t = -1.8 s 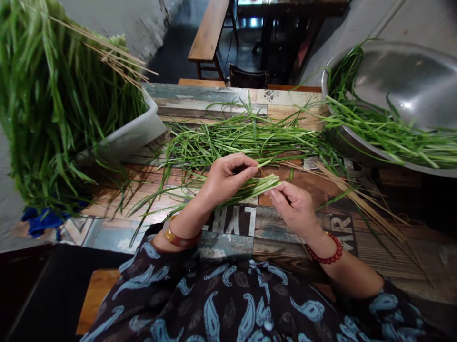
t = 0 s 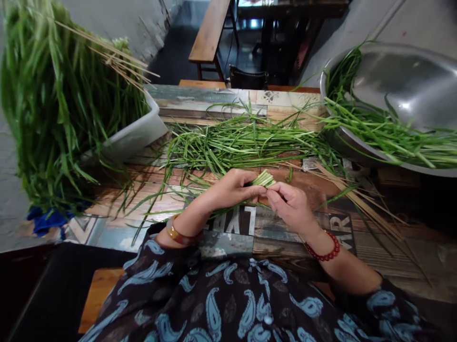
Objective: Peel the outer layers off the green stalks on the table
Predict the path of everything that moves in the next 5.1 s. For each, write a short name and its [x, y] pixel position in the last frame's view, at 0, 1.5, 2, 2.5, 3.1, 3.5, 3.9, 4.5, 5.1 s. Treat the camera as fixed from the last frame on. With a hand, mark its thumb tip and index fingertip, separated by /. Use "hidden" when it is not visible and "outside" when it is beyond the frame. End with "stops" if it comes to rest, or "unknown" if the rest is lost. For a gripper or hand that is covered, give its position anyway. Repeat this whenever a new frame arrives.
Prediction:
bunch of green stalks on a skewer: [260, 181] [256, 187] [254, 190] [254, 189] [255, 190] [255, 183] [248, 186] [250, 183] [230, 223]
left hand: [270, 193]/[256, 199] [260, 173]/[263, 175] [257, 172]/[256, 173] [257, 174]/[256, 176] [259, 178]/[257, 185] [263, 188]/[257, 192] [263, 181]/[250, 189] [264, 176]/[252, 192] [262, 182]/[260, 180]
right hand: [266, 192]/[265, 202] [270, 192]/[266, 197] [268, 194]/[264, 197] [268, 193]/[265, 198] [267, 191]/[266, 199] [267, 191]/[265, 197] [269, 189]/[266, 197] [267, 187]/[267, 196] [249, 237]/[246, 226]

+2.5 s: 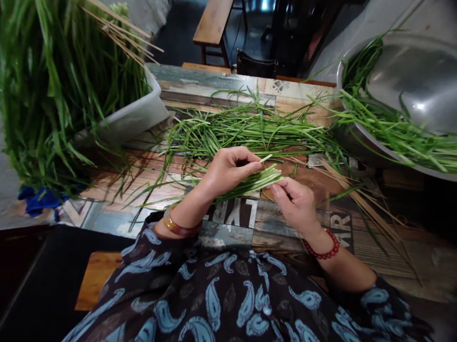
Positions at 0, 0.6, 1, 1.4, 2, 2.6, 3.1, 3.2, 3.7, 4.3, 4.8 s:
bunch of green stalks on a skewer: [258, 181] [259, 183] [260, 175] [252, 177] [254, 175] [233, 214] [233, 229] [230, 219] [251, 182] [253, 182] [257, 182]
single green stalk: hidden hidden hidden hidden hidden hidden hidden hidden hidden [204, 119] [262, 148]
left hand: [263, 165]/[261, 168] [265, 170]/[262, 177] [269, 181]/[261, 185] [270, 173]/[254, 181] [271, 168]/[256, 184] [268, 175]/[264, 172] unknown
right hand: [272, 186]/[268, 191] [271, 184]/[269, 192] [271, 185]/[268, 191] [273, 182]/[270, 190] [272, 181]/[271, 190] [252, 230]/[248, 218] [257, 248]/[252, 246] [261, 236]/[254, 234] [285, 173]/[283, 177] [277, 175]/[278, 181] [279, 175]/[277, 180]

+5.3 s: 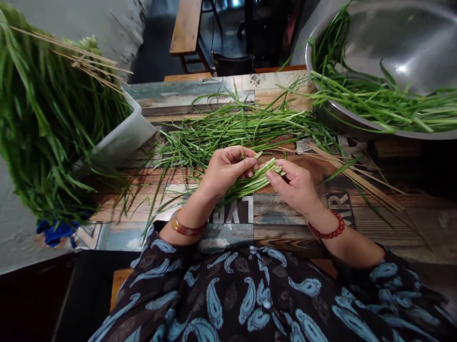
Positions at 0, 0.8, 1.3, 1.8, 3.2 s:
left hand: [262, 161]/[258, 159] [259, 166]/[257, 165] [258, 164]/[257, 166] [257, 165]/[258, 169] [255, 159]/[261, 155]

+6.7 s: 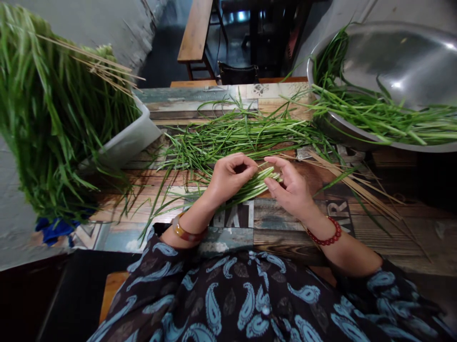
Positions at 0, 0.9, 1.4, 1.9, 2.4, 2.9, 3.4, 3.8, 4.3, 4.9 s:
bunch of green stalks on a skewer: [253, 185] [254, 186] [255, 186] [253, 187] [250, 182] [237, 180] [241, 183] [247, 182] [243, 184] [245, 187]
left hand: [258, 168]/[257, 173] [257, 168]/[257, 175] [261, 170]/[259, 176] [266, 174]/[266, 176] [263, 172]/[259, 179] [255, 166]/[252, 170] [262, 172]/[263, 176] [262, 167]/[264, 162] [253, 164]/[251, 164] [271, 181]/[256, 181]
right hand: [265, 180]/[265, 161] [265, 179]/[261, 171] [265, 179]/[265, 161] [264, 180]/[265, 163] [263, 180]/[263, 159] [268, 178]/[265, 182] [272, 177]/[269, 184] [273, 173]/[271, 182] stops

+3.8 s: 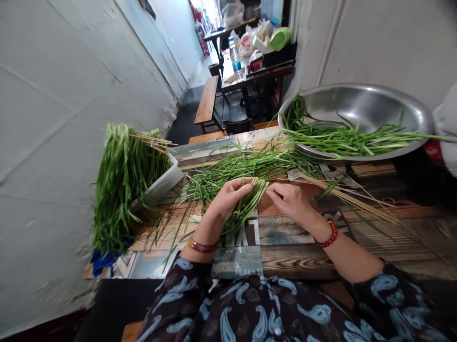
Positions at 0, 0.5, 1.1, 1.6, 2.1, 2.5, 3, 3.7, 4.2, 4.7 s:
bunch of green stalks on a skewer: [248, 200] [245, 202] [247, 204] [249, 198] [244, 198] [246, 201] [249, 208] [252, 205] stops
left hand: [254, 187]/[259, 184] [249, 186]/[249, 186] [263, 196]/[255, 200] [247, 206]/[247, 202] [226, 189]/[225, 177] [253, 206]/[248, 205] [252, 170]/[255, 169] [252, 171]/[254, 166] [257, 168]/[257, 172] [255, 182]/[259, 182]

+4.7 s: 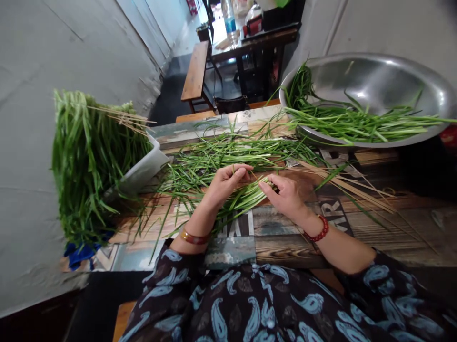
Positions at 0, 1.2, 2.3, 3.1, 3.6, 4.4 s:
single green stalk: [246, 171] [248, 177] [248, 177] [251, 183] [252, 182] hidden
left hand: [249, 171]/[253, 171] [249, 177]/[252, 182] [252, 178]/[249, 182] [255, 185]/[251, 190] [250, 184]/[252, 190] [253, 155]/[255, 158]
right hand: [261, 184]/[265, 191] [262, 186]/[256, 183] [260, 189]/[253, 185] [259, 189]/[255, 184] [263, 184]/[259, 177] [262, 182]/[261, 176]

